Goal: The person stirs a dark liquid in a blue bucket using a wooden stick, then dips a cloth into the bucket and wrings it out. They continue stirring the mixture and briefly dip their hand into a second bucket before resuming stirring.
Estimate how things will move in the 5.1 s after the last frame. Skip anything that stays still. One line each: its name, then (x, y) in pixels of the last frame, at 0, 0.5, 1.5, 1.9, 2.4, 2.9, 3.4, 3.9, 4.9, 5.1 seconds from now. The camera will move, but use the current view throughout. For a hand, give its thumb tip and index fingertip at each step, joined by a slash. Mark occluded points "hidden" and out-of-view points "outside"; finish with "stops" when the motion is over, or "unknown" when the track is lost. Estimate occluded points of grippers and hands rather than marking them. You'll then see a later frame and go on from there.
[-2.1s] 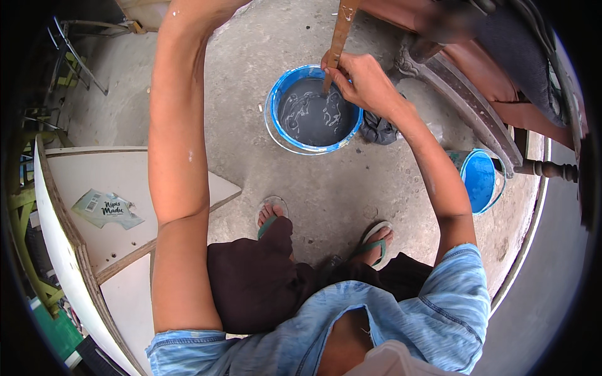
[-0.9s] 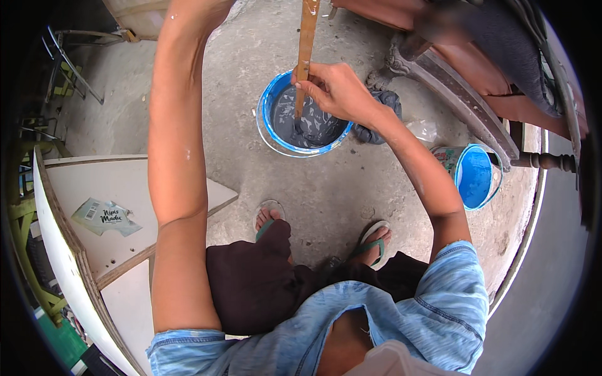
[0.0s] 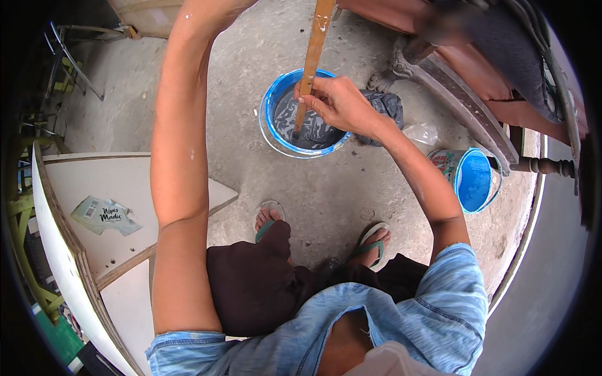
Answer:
long wooden stirring stick: (312, 58) (304, 59) (347, 56) (326, 55) (332, 49) (339, 44) (341, 47) (351, 49) (352, 61) (350, 44)
right hand: (304, 100)/(302, 97) (299, 98)/(296, 91) (336, 98)/(330, 94) (299, 99)/(294, 95) (307, 78)/(303, 72) (326, 72)/(320, 65) (332, 80)/(328, 77) (343, 84)/(339, 82) (339, 107)/(331, 104) (341, 73)/(333, 69)

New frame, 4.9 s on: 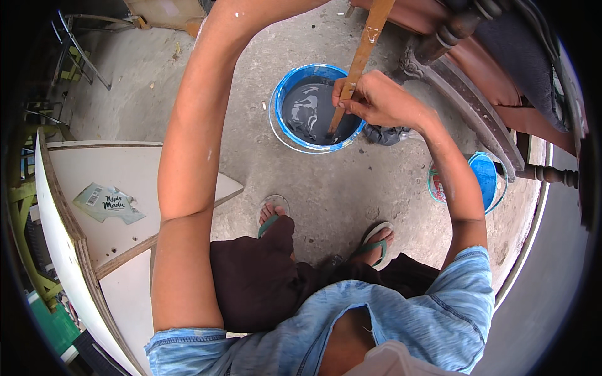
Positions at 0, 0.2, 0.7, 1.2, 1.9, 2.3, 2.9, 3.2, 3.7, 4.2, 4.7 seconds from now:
long wooden stirring stick: (361, 56) (359, 39) (338, 55) (359, 43) (349, 49) (346, 44) (337, 48) (351, 44) (338, 39) (336, 41) (346, 51)
right hand: (346, 104)/(338, 100) (349, 69)/(340, 65) (331, 90)/(322, 88) (344, 71)/(338, 67) (344, 84)/(338, 83) (336, 72)/(330, 69) (327, 82)/(323, 77) (332, 78)/(330, 73) (332, 69)/(330, 65) (323, 69)/(320, 63) (334, 108)/(341, 103)

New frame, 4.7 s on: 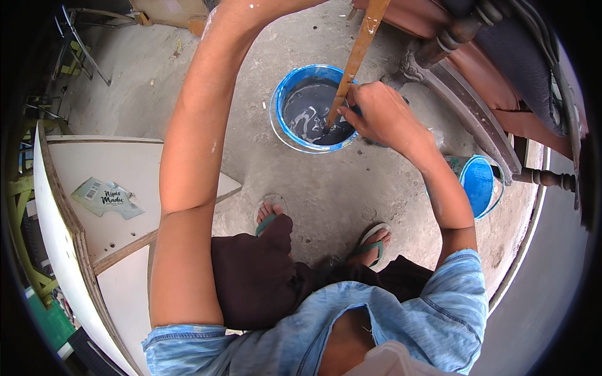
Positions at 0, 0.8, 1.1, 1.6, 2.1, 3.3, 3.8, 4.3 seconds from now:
long wooden stirring stick: (357, 55) (425, 100) (439, 123) (447, 144) (409, 159) (432, 137) (416, 76) (425, 81)
blue bucket of dark gray paint: (318, 108) (318, 108) (323, 110) (349, 117) (347, 114) (317, 112) (320, 112) (324, 114)
left hand: outside (306, 64)/(289, 55) (293, 88)/(285, 90) (321, 102)/(313, 96) (312, 102)/(306, 96) (274, 89)/(282, 98) (285, 90)/(289, 93) (291, 88)/(295, 94)
right hand: (342, 108)/(349, 104) (386, 112)/(379, 106) (402, 126)/(394, 118) (432, 142)/(418, 125) (424, 172)/(419, 164) (446, 149)/(436, 133) (382, 90)/(378, 85) (386, 96)/(381, 91)

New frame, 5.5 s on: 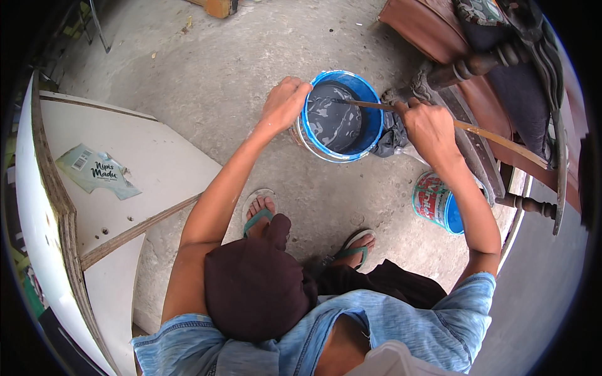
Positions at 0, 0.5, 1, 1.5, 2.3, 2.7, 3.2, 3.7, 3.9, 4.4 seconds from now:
long wooden stirring stick: (440, 119) (449, 122) (447, 136) (444, 120) (457, 136) (444, 120) (454, 127) (445, 90) (454, 118) (442, 111)
left hand: (307, 84)/(304, 91) (308, 84)/(305, 90) (306, 84)/(302, 90) (307, 84)/(303, 90) (308, 85)/(303, 92) (315, 85)/(309, 92) (323, 88)/(314, 98) stops
right hand: (408, 117)/(400, 108) (422, 127)/(422, 128) (407, 134)/(398, 120) (408, 117)/(406, 113) (411, 140)/(409, 135) (412, 114)/(411, 114) (429, 132)/(428, 130) (412, 97)/(404, 87) (425, 117)/(422, 114) (411, 112)/(410, 109)

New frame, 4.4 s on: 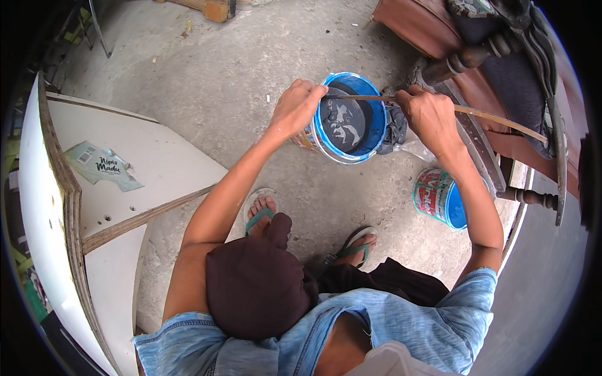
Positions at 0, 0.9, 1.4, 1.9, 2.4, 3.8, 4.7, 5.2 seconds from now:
long wooden stirring stick: (436, 104) (438, 131) (447, 131) (452, 132) (452, 137) (440, 91) (455, 129) (452, 122)
right hand: (406, 107)/(405, 104) (403, 133)/(403, 132) (404, 134)/(404, 131) (413, 136)/(411, 133) (406, 139)/(408, 136) (404, 96)/(404, 94) (416, 123)/(418, 124) (415, 117)/(414, 112)

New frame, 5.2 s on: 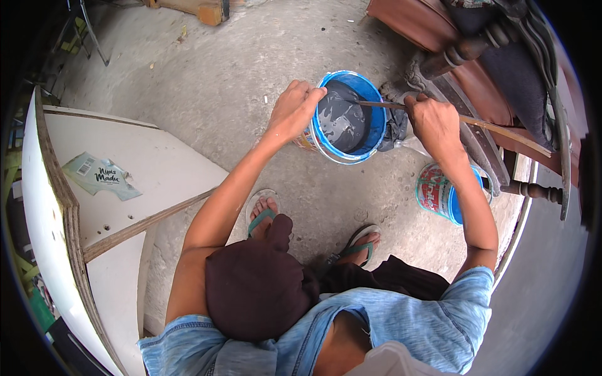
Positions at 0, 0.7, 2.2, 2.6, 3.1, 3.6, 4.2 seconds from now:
long wooden stirring stick: (451, 116) (421, 131) (439, 112) (451, 103) (445, 83) (431, 74) (353, 46)
blue bucket of dark gray paint: (346, 117) (331, 112) (336, 115) (329, 114) (323, 113) stops
left hand: (320, 88)/(313, 97) (295, 83)/(294, 93) (301, 85)/(299, 96) (288, 85)/(288, 101) (271, 85)/(278, 98) (266, 82)/(275, 92) (245, 80)/(248, 79)
right hand: (414, 112)/(413, 107) (443, 139)/(443, 137) (404, 123)/(398, 119) (397, 116)/(395, 113) (380, 98)/(382, 101) (375, 92)/(377, 93) (395, 144)/(404, 144)

